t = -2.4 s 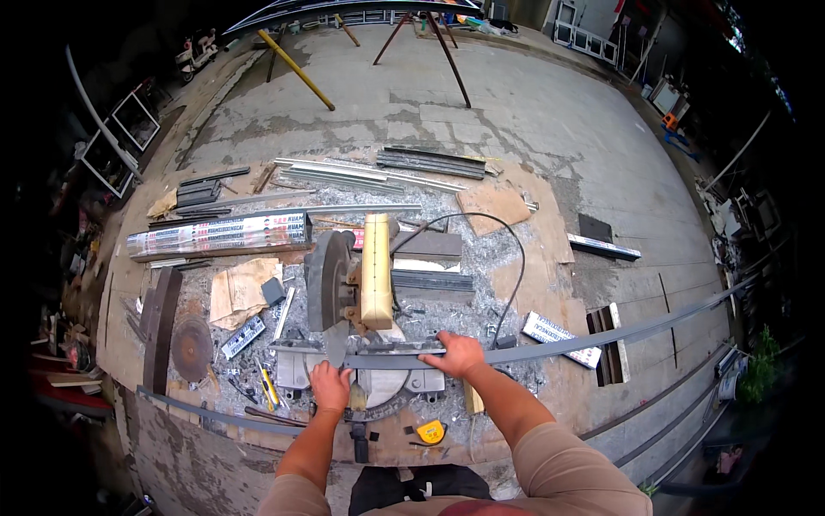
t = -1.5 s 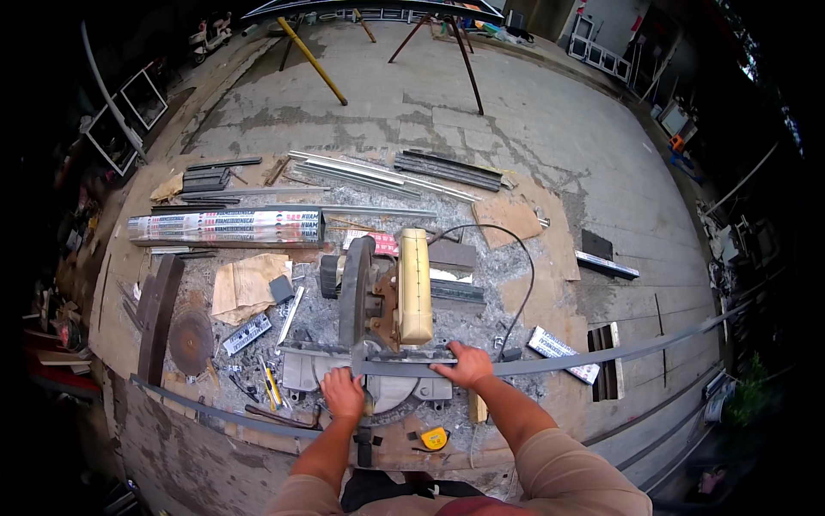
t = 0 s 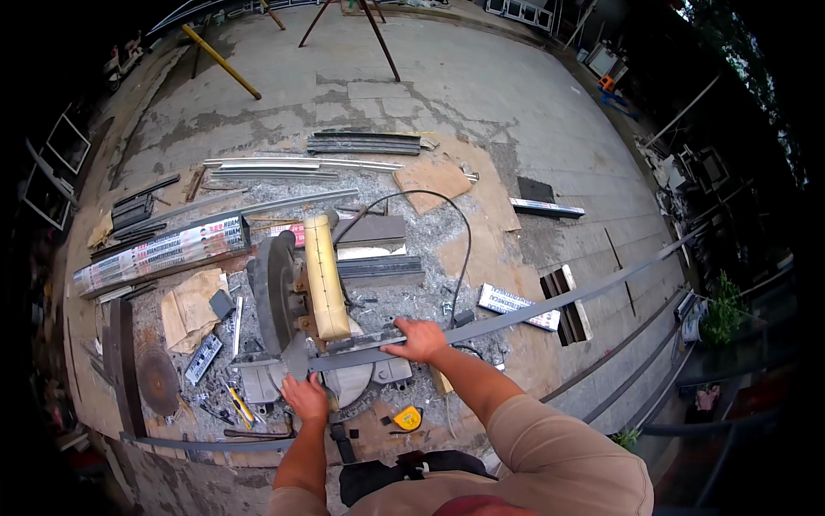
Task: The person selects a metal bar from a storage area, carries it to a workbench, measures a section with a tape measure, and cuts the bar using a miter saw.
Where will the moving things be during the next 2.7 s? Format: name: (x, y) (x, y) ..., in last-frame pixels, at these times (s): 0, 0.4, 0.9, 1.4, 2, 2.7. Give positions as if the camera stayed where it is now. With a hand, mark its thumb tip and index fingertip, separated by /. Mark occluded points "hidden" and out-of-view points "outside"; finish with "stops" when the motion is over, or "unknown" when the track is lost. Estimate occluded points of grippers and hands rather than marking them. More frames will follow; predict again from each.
long gray metal bar: (480, 329) (465, 336) (458, 338) (453, 349) (474, 379) (496, 399)
left hand: (315, 374)/(305, 376) (317, 375)/(309, 375) (321, 369)/(314, 372) (325, 367)/(315, 366) (362, 395)/(355, 372) (376, 414)/(376, 396)
right hand: (385, 348)/(400, 326) (390, 349)/(403, 326) (395, 343)/(404, 321) (409, 355)/(417, 319) (419, 389)/(430, 358) (440, 397)/(451, 365)

